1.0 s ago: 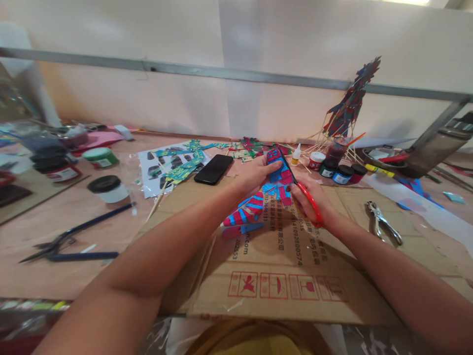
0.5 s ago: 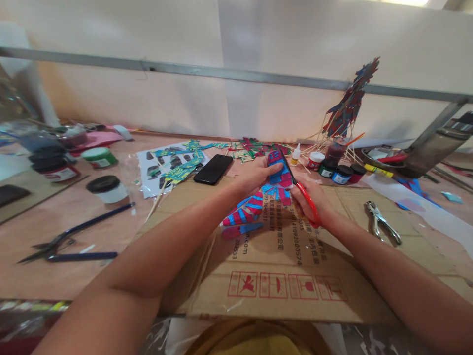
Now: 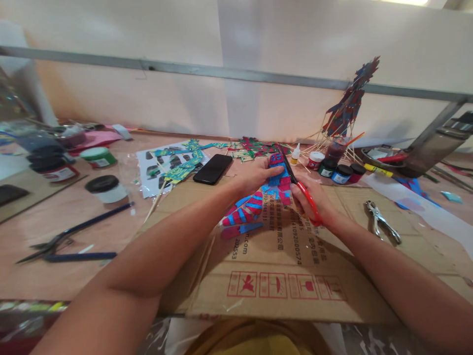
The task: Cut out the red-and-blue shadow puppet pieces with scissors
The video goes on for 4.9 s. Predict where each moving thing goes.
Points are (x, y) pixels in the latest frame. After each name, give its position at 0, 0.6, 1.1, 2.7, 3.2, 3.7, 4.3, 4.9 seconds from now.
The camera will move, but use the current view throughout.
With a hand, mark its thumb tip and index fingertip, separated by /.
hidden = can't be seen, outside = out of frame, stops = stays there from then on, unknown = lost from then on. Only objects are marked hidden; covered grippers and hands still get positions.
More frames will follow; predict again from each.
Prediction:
scissors with red and yellow handles: hidden (300, 189) (306, 182) (302, 187) (302, 186) (303, 186) (324, 175) (310, 181)
small red-and-blue puppet piece: (278, 170) (278, 170) (282, 179) (276, 174) (276, 174) (276, 174) (291, 178) (275, 159)
left hand: (289, 169)/(287, 168) (288, 169)/(285, 169) (290, 182)/(289, 180) (287, 162)/(281, 163) (288, 163)/(283, 163) (287, 162)/(283, 163) (289, 185)/(285, 173) (288, 163)/(279, 163)

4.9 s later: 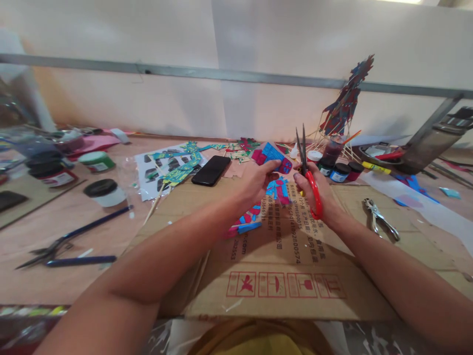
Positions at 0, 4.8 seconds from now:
scissors with red and yellow handles: (307, 179) (344, 234)
small red-and-blue puppet piece: (272, 159) (296, 221)
left hand: (285, 163)/(276, 163) (294, 235)/(306, 229)
right hand: (291, 173)/(294, 172) (322, 232)/(326, 235)

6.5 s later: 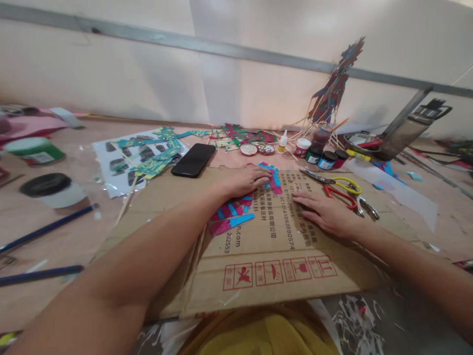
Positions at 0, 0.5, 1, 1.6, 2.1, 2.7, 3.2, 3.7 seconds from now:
clear sheet of red-and-blue striped puppet parts: (232, 213) (232, 213) (232, 213) (244, 213) (257, 229) (261, 238) stops
left hand: (269, 181)/(272, 183) (268, 180)/(273, 175) (252, 151)/(255, 155) (237, 191)/(230, 198) (257, 204)/(253, 209) (259, 199)/(256, 197) (256, 187)/(250, 186) (256, 191)/(252, 174)
right hand: (302, 215)/(291, 206) (330, 240)/(313, 215) (336, 265)/(330, 271) (256, 224)/(250, 214) (269, 229)/(256, 201) (270, 192)/(265, 186) (276, 191)/(270, 185) (283, 188)/(279, 179)

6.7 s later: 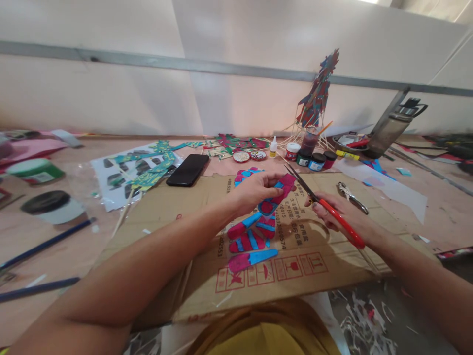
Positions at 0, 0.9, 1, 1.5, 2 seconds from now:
small red puppet piece with rounded blue end: (279, 192) (288, 194) (288, 194) (290, 195) (287, 190)
left hand: (290, 196)/(293, 184) (297, 188)/(288, 182) (297, 188)/(288, 182) (299, 191)/(288, 185) (290, 184)/(282, 181)

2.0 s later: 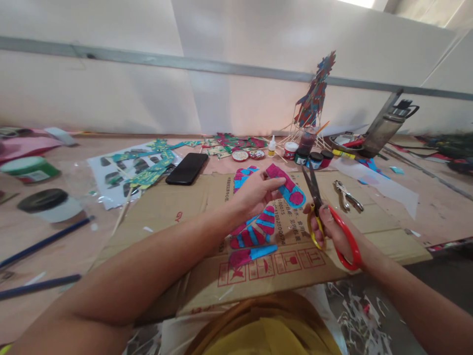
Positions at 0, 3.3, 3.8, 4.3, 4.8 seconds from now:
scissors with red and yellow handles: (325, 215) (340, 187) stops
stack of cut red-and-blue puppet pieces: (244, 177) (236, 167) (244, 168) (231, 165) (238, 175)
left hand: (289, 181)/(281, 179) (228, 153)/(225, 152) (249, 168)/(238, 153) (234, 158)/(229, 154) (243, 170)/(235, 158)
right hand: (313, 205)/(310, 221) (247, 180)/(245, 160) (253, 162)/(240, 155) (269, 170)/(270, 172) (280, 159)/(279, 162)

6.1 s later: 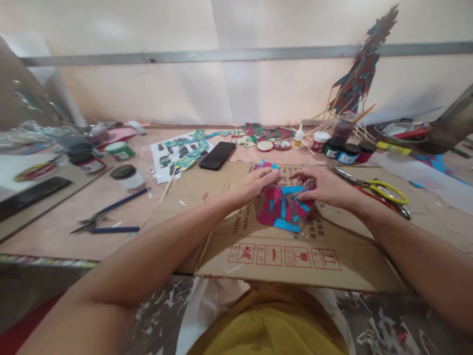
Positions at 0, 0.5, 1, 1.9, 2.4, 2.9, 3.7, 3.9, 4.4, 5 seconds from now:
scissors with red and yellow handles: (373, 187) (373, 187) (373, 187) (373, 187) (361, 188) (364, 187) (306, 160) (321, 154) (323, 161) (307, 177)
clear sheet of red-and-blue striped puppet parts: (282, 207) (281, 185) (269, 133) (252, 155) (255, 157) (257, 158) (281, 187) (287, 173) (283, 148) (244, 141)
left hand: (282, 171)/(281, 182) (271, 163)/(266, 166) (260, 138)/(255, 139) (247, 153)/(242, 151) (251, 155)/(245, 149) (255, 152)/(248, 151) (282, 178)/(279, 171) (287, 180)/(285, 171) (260, 146)/(268, 151) (257, 145)/(252, 142)
right hand: (295, 199)/(287, 183) (297, 178)/(302, 177) (306, 162)/(311, 163) (295, 219)/(281, 202) (362, 193)/(363, 193) (363, 194)/(359, 181) (288, 166)/(292, 157) (302, 155)/(308, 147) (302, 160)/(308, 163) (291, 172)/(294, 181)

